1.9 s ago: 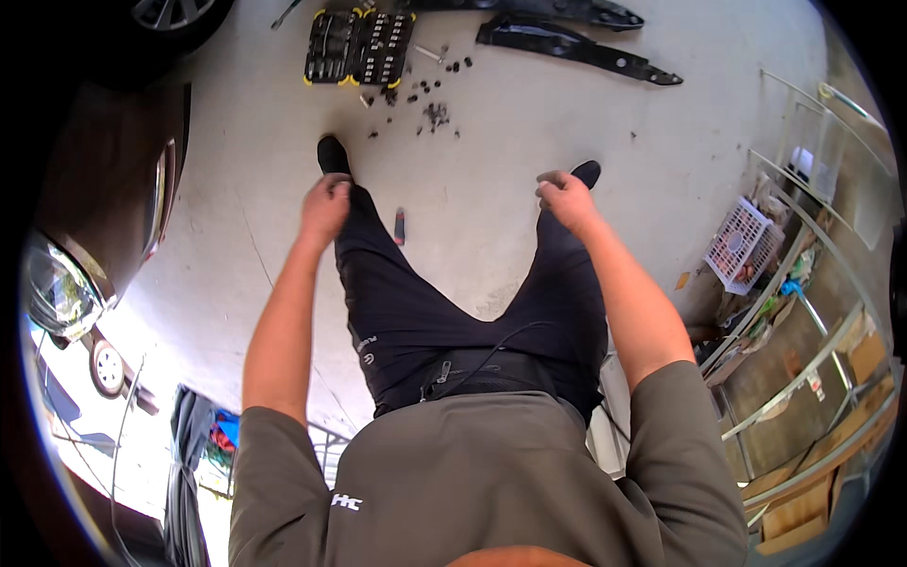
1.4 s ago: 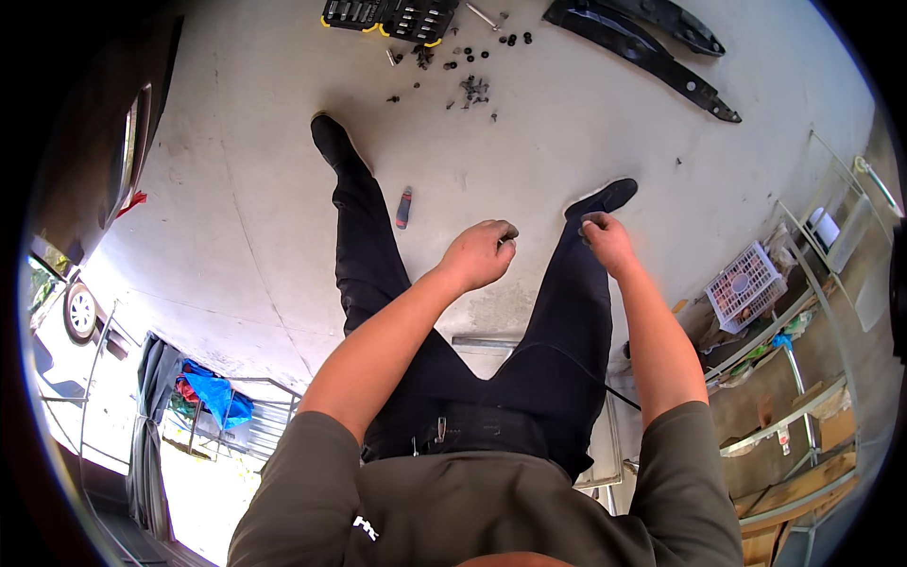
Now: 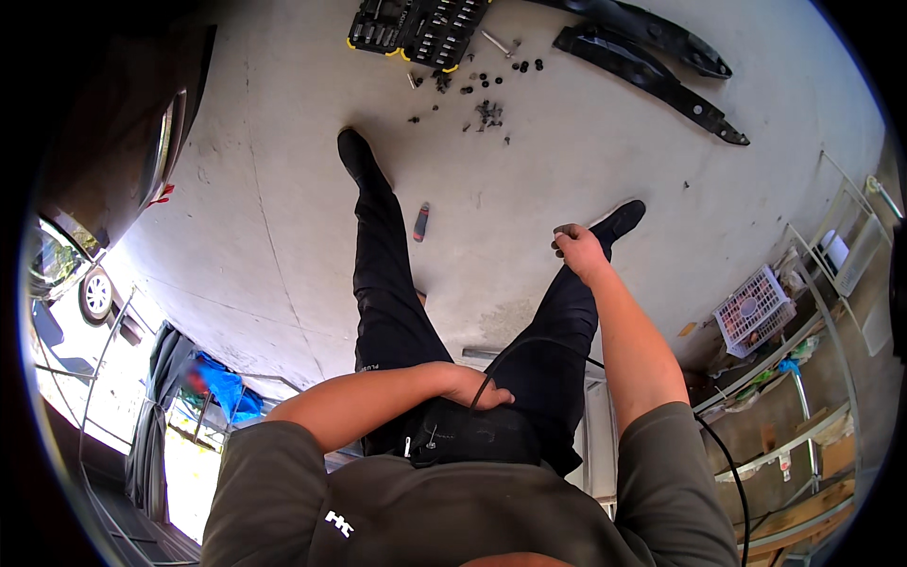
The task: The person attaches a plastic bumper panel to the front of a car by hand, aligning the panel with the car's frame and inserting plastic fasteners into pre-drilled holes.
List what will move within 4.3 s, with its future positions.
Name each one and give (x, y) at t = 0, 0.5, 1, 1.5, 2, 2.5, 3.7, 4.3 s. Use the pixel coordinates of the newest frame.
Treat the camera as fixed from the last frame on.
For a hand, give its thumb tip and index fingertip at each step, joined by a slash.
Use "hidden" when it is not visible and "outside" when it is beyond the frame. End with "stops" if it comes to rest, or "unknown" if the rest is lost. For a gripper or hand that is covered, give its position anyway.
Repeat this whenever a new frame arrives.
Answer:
handful of black plastic fasteners: (442, 82) (442, 82) (442, 82) (442, 82) (442, 82) (442, 82) (454, 106) (444, 167)
left hand: (514, 401)/(490, 406) (507, 407)/(492, 432) (509, 405)/(491, 414) (456, 242)/(451, 236) (419, 226)/(420, 221) (412, 209)/(414, 204) (433, 219)/(433, 212) (433, 162)/(445, 155)
right hand: (556, 233)/(554, 234) (550, 235)/(548, 234) (535, 225)/(533, 226) (481, 181)/(483, 180) (433, 118)/(449, 94) (430, 97)/(449, 79) (454, 112)/(461, 99) (437, 175)/(439, 157)

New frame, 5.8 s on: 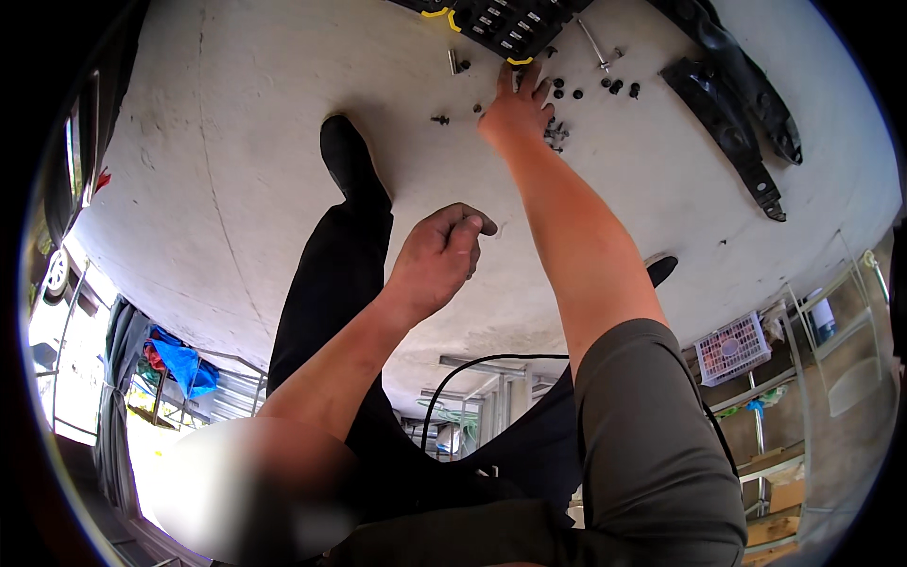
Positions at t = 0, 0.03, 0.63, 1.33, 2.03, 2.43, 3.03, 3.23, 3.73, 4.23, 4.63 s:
handful of black plastic fasteners: hidden hidden hidden (450, 213) (428, 202) (465, 215) (540, 256) (555, 260) (560, 261) (552, 265) (523, 259)
left hand: (475, 219)/(489, 237) (476, 221)/(490, 239) (476, 233)/(490, 237) (441, 185)/(456, 197) (409, 172)/(438, 182) (442, 190)/(483, 200) (500, 220)/(554, 236) (530, 237)/(560, 238) (536, 233)/(564, 240) (534, 234)/(556, 245) (539, 259)/(532, 258)
right hand: (496, 113)/(511, 63) (499, 117)/(514, 67) (472, 103)/(456, 64) (494, 115)/(487, 91) (482, 114)/(486, 101) (530, 189)/(532, 167) (574, 264)/(575, 241) (571, 271)/(576, 248) (571, 274)/(577, 249) (563, 276)/(567, 256) (534, 280)/(544, 267)

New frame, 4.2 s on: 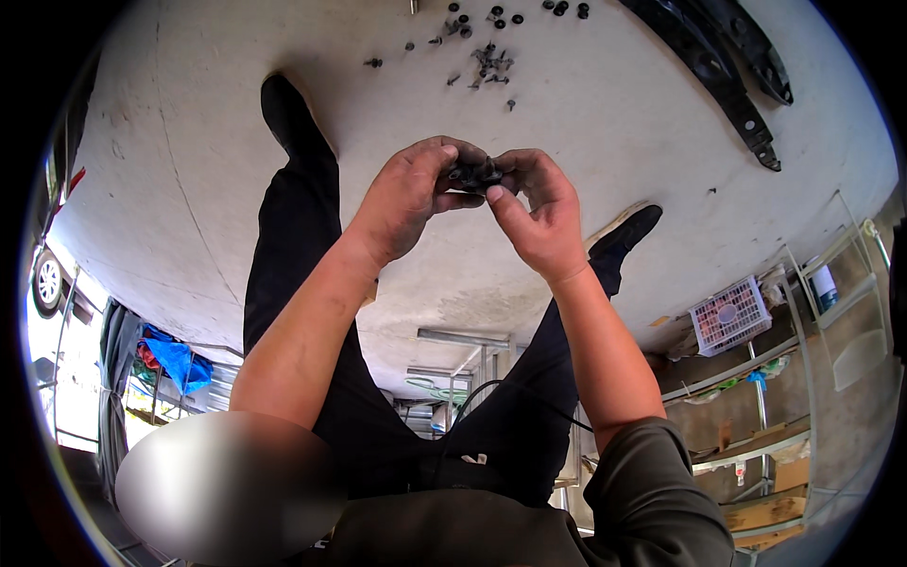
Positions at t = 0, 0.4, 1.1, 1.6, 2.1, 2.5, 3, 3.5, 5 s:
handful of black plastic fasteners: (473, 177) (446, 180) (485, 183) (208, 388) (117, 503) hidden hidden hidden hidden
left hand: (447, 142)/(480, 156) (466, 179)/(461, 182) (484, 161)/(483, 164) (272, 430)/(298, 423) unknown
right hand: (492, 193)/(496, 168) (461, 203)/(475, 189) (481, 188)/(500, 174) (285, 523)/(296, 505) unknown

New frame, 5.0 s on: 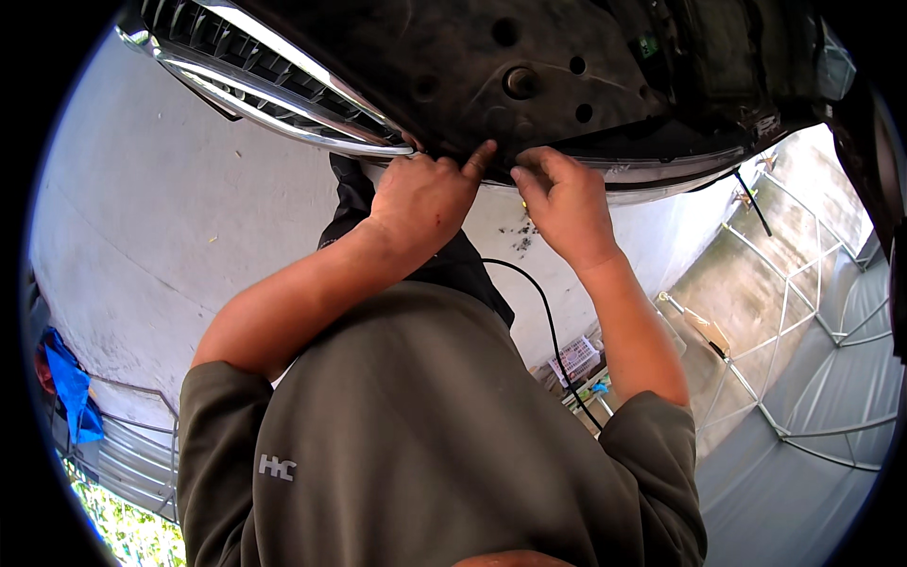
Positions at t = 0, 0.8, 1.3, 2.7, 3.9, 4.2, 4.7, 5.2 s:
left hand: (452, 191)/(487, 143) (446, 190)/(489, 147) (447, 194)/(485, 155) (575, 222)/(568, 163) (542, 164)/(528, 178) (539, 158)/(524, 179) (494, 145)/(535, 149) (510, 136)/(527, 107)
right hand: (515, 174)/(527, 164) (521, 155)/(514, 172) (508, 162)/(507, 186) (574, 241)/(589, 212) (564, 203)/(578, 184) (557, 194)/(570, 173) (559, 203)/(569, 188) (500, 211)/(518, 176)

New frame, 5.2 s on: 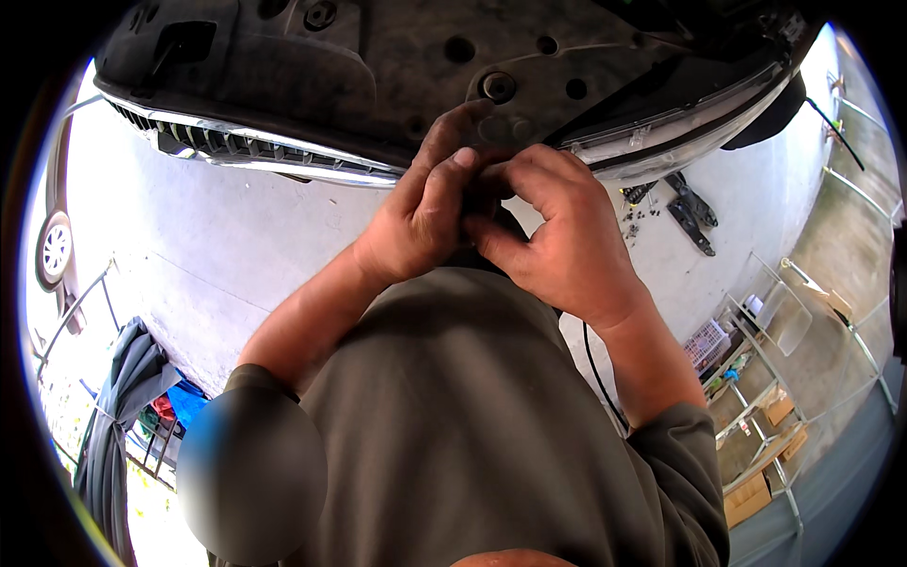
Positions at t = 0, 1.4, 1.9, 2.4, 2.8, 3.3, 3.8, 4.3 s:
left hand: (465, 154)/(491, 115) (481, 167)/(479, 166) (475, 173)/(478, 168) (471, 176)/(476, 174) (476, 204)/(470, 206) (468, 253)/(483, 249) (517, 295)/(521, 289) (579, 349)/(585, 348)
right hand: (489, 220)/(490, 185) (514, 195)/(523, 172) (515, 192)/(525, 171) (507, 197)/(510, 163) (515, 214)/(505, 181) (507, 274)/(508, 244) (552, 337)/(569, 321) (606, 382)/(616, 373)

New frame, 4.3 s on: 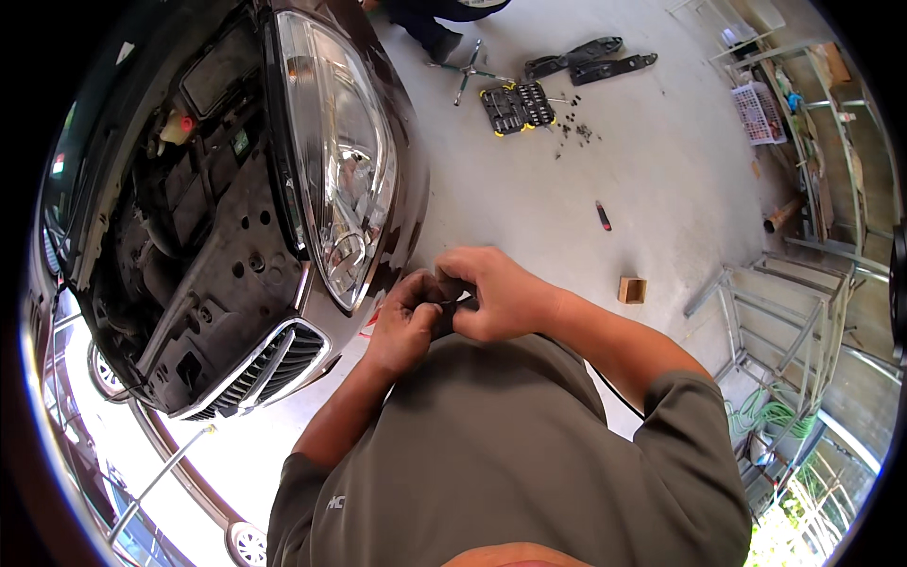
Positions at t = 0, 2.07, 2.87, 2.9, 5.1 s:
left hand: (432, 311)/(436, 304) (479, 366)/(490, 349) (324, 395)/(333, 395) (326, 399)/(336, 399) (207, 499)/(209, 491)
right hand: (459, 311)/(458, 294) (506, 349)/(486, 349) (336, 397)/(318, 388) (337, 401)/(319, 393) (203, 502)/(200, 499)

